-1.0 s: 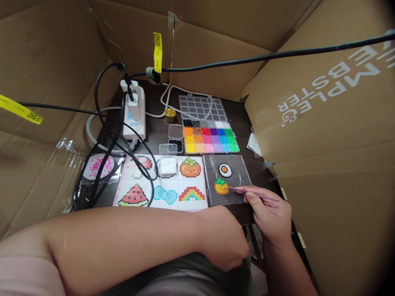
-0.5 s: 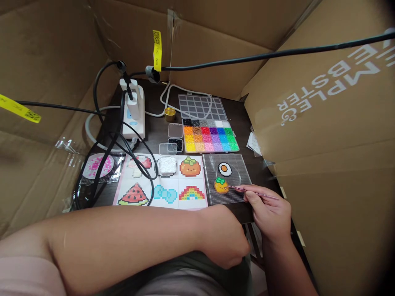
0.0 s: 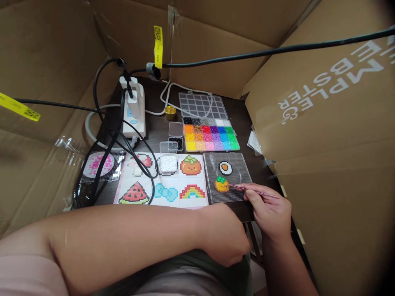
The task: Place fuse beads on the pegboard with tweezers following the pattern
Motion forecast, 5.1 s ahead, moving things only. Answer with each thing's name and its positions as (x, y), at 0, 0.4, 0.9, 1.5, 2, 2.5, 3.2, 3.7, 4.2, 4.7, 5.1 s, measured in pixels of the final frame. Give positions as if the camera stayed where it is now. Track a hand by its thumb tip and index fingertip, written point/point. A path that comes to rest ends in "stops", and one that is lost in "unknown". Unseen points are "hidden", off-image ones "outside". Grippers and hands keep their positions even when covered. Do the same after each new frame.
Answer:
pink tweezers: (256, 191) (256, 190) (255, 191) (255, 191) (256, 192) (241, 163) (221, 126) (216, 126) stops
left hand: (236, 254)/(227, 250) (236, 255)/(227, 250) (236, 255)/(227, 250) (236, 255)/(227, 250) (237, 257)/(227, 252) (240, 259)/(229, 250) (233, 252)/(228, 252) (230, 245)/(227, 247) (227, 248)/(225, 251) stops

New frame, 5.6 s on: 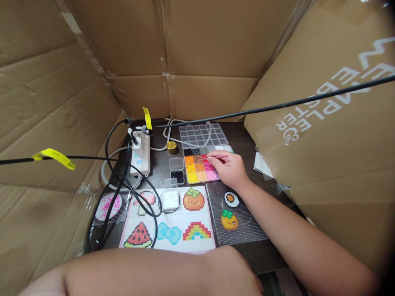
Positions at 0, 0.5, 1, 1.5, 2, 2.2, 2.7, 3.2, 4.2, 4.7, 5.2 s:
right hand: (208, 157)/(206, 159) (209, 158)/(207, 161) (209, 158)/(206, 160) (209, 158)/(207, 161) (208, 159)/(206, 161) (208, 158)/(207, 161) (202, 162)/(200, 163) stops

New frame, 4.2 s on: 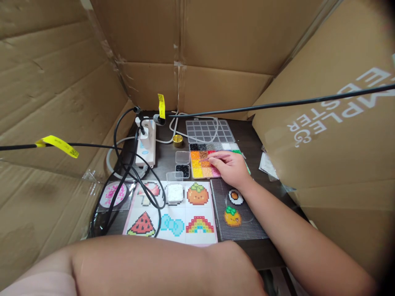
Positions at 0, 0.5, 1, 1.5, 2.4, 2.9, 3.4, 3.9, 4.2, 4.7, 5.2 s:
pink tweezers: (215, 157) (216, 157) (216, 158) (216, 157) (224, 157) (296, 199) (273, 235) (270, 236) (269, 236) (269, 236) (273, 232)
right hand: (209, 158)/(207, 160) (210, 158)/(207, 160) (210, 158)/(207, 159) (210, 157)/(208, 159) (216, 154)/(214, 155) (290, 196)/(288, 197) (265, 230)/(261, 231) (261, 230)/(256, 232) (260, 230)/(255, 232) (260, 231)/(255, 231) (267, 231)/(262, 228)

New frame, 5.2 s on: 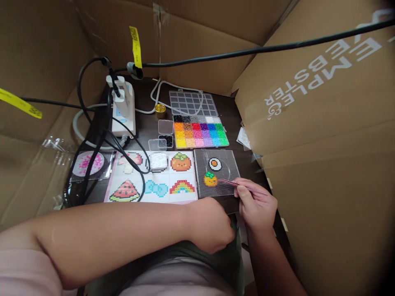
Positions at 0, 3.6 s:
pink tweezers: (242, 186) (233, 118)
left hand: (222, 241)/(216, 237) (229, 195)/(209, 196)
right hand: (237, 186)/(234, 184) (223, 113)/(221, 114)

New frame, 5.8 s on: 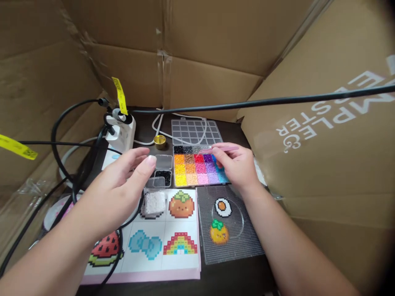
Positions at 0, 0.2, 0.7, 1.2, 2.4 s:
pink tweezers: (217, 149) (211, 158) (209, 160) stops
left hand: (155, 156)/(153, 151) (158, 155)/(153, 153) (161, 157)/(155, 155) (162, 157)/(155, 157) (165, 163)/(156, 159)
right hand: (213, 148)/(211, 150) (204, 157)/(202, 158) (200, 160)/(198, 163) stops

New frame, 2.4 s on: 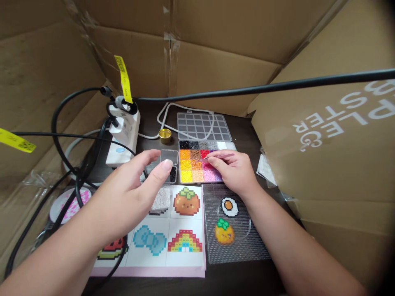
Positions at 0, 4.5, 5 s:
pink tweezers: (216, 157) (272, 259) (274, 254)
right hand: (207, 157)/(206, 160) (259, 247)/(251, 245) (263, 249)/(255, 248)

